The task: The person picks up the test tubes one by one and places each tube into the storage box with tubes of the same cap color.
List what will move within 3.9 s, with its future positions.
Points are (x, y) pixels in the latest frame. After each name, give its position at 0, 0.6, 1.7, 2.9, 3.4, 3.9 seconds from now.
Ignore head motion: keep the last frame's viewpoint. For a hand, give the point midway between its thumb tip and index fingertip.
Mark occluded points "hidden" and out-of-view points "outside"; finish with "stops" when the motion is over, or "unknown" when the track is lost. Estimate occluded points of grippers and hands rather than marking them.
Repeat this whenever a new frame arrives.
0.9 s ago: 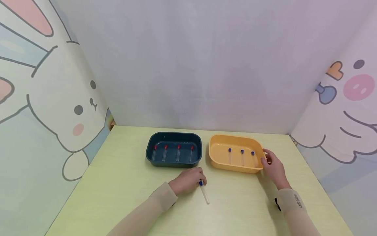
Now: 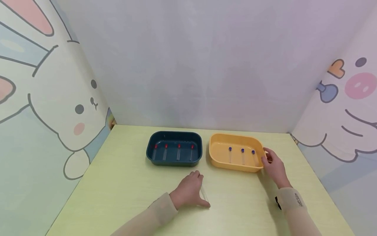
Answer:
clear test tube with blue cap: (204, 193) (210, 194) (220, 156) (221, 146) (220, 149) hidden
left hand: (206, 196) (214, 196) (225, 158) (225, 147) (224, 150) (223, 152)

